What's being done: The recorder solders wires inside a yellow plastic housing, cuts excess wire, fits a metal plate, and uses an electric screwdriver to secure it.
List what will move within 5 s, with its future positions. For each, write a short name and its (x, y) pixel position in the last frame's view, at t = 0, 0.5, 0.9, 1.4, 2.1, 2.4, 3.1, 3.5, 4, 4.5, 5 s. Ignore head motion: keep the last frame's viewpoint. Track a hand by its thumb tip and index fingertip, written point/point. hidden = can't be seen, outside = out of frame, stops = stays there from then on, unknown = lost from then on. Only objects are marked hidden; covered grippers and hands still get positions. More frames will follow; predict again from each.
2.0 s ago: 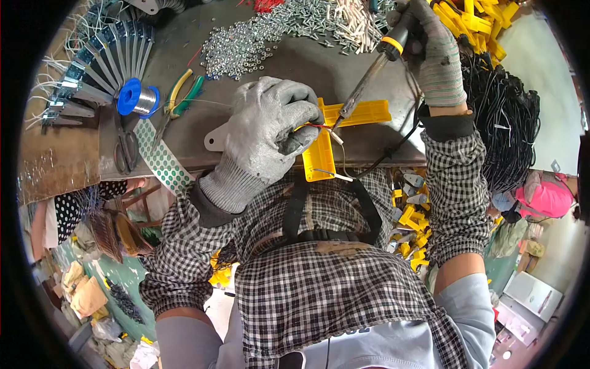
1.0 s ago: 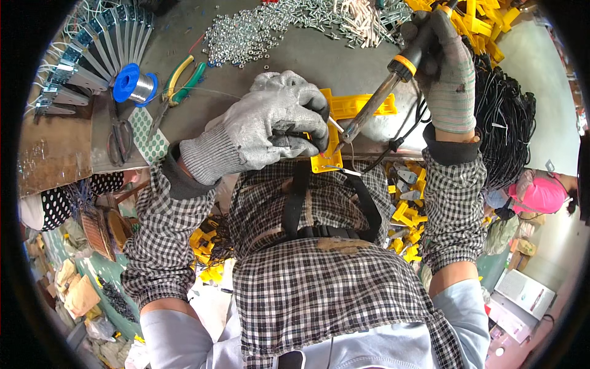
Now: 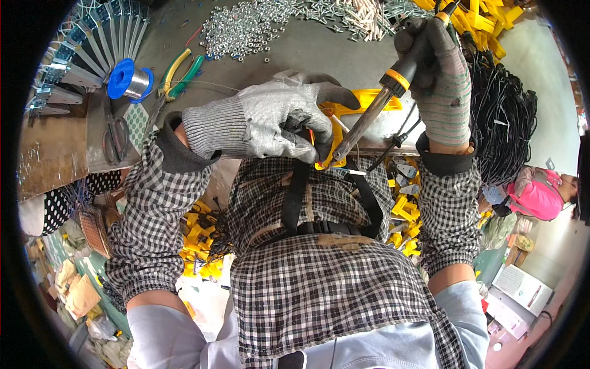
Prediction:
soldering iron with black and orange handle: (395, 83) (404, 91) (395, 97) (390, 98) (386, 104) (385, 105) (394, 107) (388, 105) (399, 104) (415, 96) (413, 97)
yellow plastic housing with metal plate: (334, 131) (333, 139) (317, 146) (312, 146) (313, 148) (313, 150) (314, 151) (314, 149) (317, 146) (320, 140) (321, 141)
left hand: (307, 159)/(318, 139) (310, 174)/(320, 149) (317, 171)/(326, 147) (306, 173)/(317, 151) (305, 175)/(316, 152) (306, 176)/(318, 153) (306, 182)/(317, 172) (314, 174)/(323, 153) (312, 167)/(320, 155) (317, 164)/(319, 156) (317, 164)/(324, 153)
right hand: (444, 30)/(419, 24) (455, 33)/(425, 26) (449, 38)/(420, 34) (441, 39)/(411, 35) (442, 38)/(410, 35) (438, 37)/(409, 35) (446, 35)/(416, 35) (439, 39)/(406, 38) (454, 42)/(421, 39) (473, 43)/(440, 35) (472, 44)/(437, 33)

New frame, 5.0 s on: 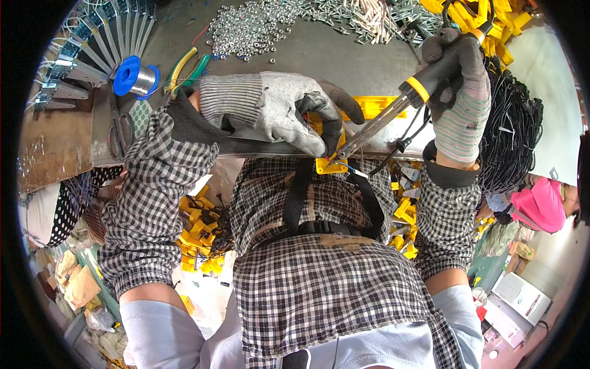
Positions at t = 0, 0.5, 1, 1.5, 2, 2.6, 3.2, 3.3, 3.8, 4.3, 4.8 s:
soldering iron with black and orange handle: (414, 91) (455, 7) outside outside outside hidden hidden hidden hidden hidden hidden
large black-handled scissors: (118, 117) (118, 117) (118, 117) (107, 182) (417, 165) (343, 119) (349, 107) (368, 101) (350, 116) (350, 113) (385, 92)
yellow plastic housing with metal plate: (321, 126) (339, 119) (311, 98) (311, 98) (329, 115) (322, 117) (325, 110) (328, 107) (324, 115) (327, 117) (332, 111)
left hand: (313, 151)/(320, 141) (326, 129)/(333, 116) (161, 119)/(148, 107) (95, 197)/(103, 178) (318, 119)/(324, 98) (300, 109)/(296, 86) (316, 92)/(311, 80) (319, 93)/(313, 83) (307, 110)/(304, 86) (306, 107)/(309, 84) (321, 96)/(324, 89)
right hand: (475, 46)/(443, 33) (499, 25)/(488, 15) outside (372, 64)/(363, 35) (382, 197)/(403, 161) (346, 155)/(367, 129) (345, 139)/(369, 129) (359, 127)/(377, 127) (350, 153)/(367, 125) (336, 151)/(371, 123) (385, 119)/(383, 101)

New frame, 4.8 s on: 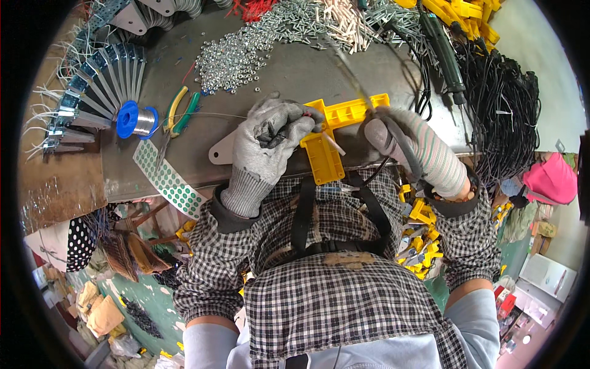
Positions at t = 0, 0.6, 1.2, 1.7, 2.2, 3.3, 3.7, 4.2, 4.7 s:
large black-handled scissors: (371, 107) (340, 127) (342, 125) (351, 131) (379, 63) stops
black cable with thin wire leads: (382, 166) (382, 166) (382, 166) (382, 166) (382, 166) (382, 166) (382, 166) (382, 166) (407, 116)
left hand: (310, 124)/(312, 116) (298, 130)/(299, 116) (300, 125)/(295, 108) (303, 120)/(300, 110) (306, 117)/(307, 118) (317, 125)/(313, 119) (314, 133)/(316, 122) (318, 131)/(315, 124) (311, 137)/(311, 130)
right hand: (372, 136)/(372, 115) (341, 170)/(367, 135) (339, 164)/(369, 137) (351, 158)/(356, 152) (379, 76)/(373, 49) (343, 144)/(340, 129) (338, 135)/(340, 115) (348, 174)/(346, 158) (337, 137)/(336, 125)

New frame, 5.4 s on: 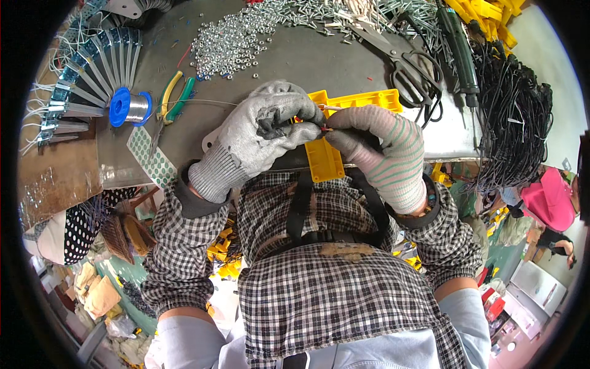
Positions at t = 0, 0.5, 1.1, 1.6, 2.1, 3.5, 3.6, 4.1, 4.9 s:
left hand: (317, 133)/(315, 122) (312, 138)/(315, 123) (318, 132)/(316, 116) (314, 130)/(314, 125) (319, 130)/(317, 120) (319, 130)/(325, 123) (320, 131)/(328, 124) (318, 131)/(323, 123) (313, 129)/(323, 121)
right hand: (328, 141)/(333, 122) (331, 145)/(331, 131) (334, 135)/(338, 123) (330, 148)/(332, 122) (329, 142)/(325, 114) (340, 128)/(342, 117) (339, 128)/(339, 130) (337, 133)/(338, 129) (340, 124)/(338, 132)

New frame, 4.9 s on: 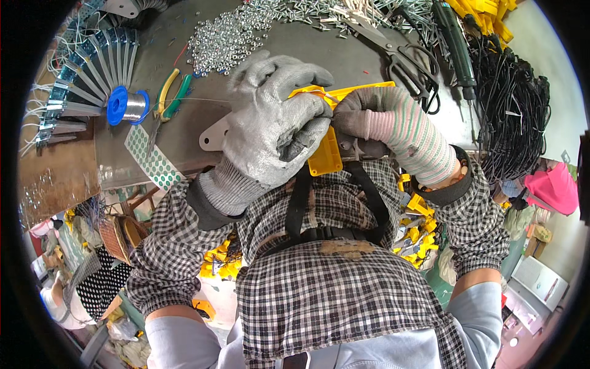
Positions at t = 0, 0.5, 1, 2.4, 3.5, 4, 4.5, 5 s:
soldering iron with black and orange handle: hidden hidden hidden hidden outside (397, 59) (393, 60) (388, 55)
yellow plastic housing with metal plate: (326, 136) (317, 146) (329, 142) (321, 114) stops
black cable with thin wire leads: hidden hidden hidden (428, 111) (407, 141) stops
strand of solder wire: (210, 100) (210, 100) (210, 100) (168, 100) (189, 115) (196, 114) stops
left hand: (310, 123)/(320, 114) (325, 129)/(323, 120) (322, 121)/(319, 120) (248, 103)/(252, 84) (299, 134)/(294, 122) (309, 129)/(306, 117) (317, 130)/(308, 120) (311, 131)/(306, 121)
right hand: (337, 116)/(336, 125) (337, 136)/(336, 123) (338, 122)/(337, 129) (341, 134)/(344, 120) unknown

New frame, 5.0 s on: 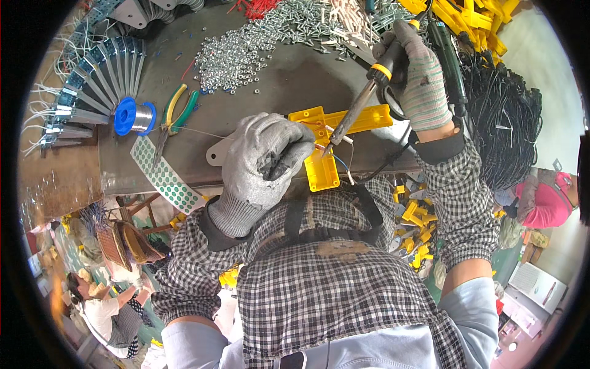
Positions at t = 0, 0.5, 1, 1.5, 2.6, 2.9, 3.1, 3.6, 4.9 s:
yellow plastic housing with metal plate: (316, 137) (316, 137) (316, 137) (316, 137) (297, 126) (310, 131) (318, 141) (321, 141) (300, 135)
black cable with thin wire leads: (390, 158) (390, 158) (390, 158) (390, 158) (390, 158) (390, 158) (407, 159) (439, 153) (405, 141)
left hand: (307, 147)/(302, 138) (312, 150)/(305, 142) (316, 152)/(308, 143) (219, 65)/(217, 57) (316, 154)/(307, 127) (321, 146)/(321, 124) (340, 161)/(336, 133) (340, 151)/(320, 134) (306, 124)/(304, 107)
right hand: (400, 29)/(387, 37) (407, 27)/(392, 43) (399, 32)/(388, 41) (398, 25)/(385, 37) (397, 28)/(397, 13) (379, 157)/(383, 139) (366, 176)/(361, 156) (348, 158)/(352, 129) (342, 154)/(340, 140)

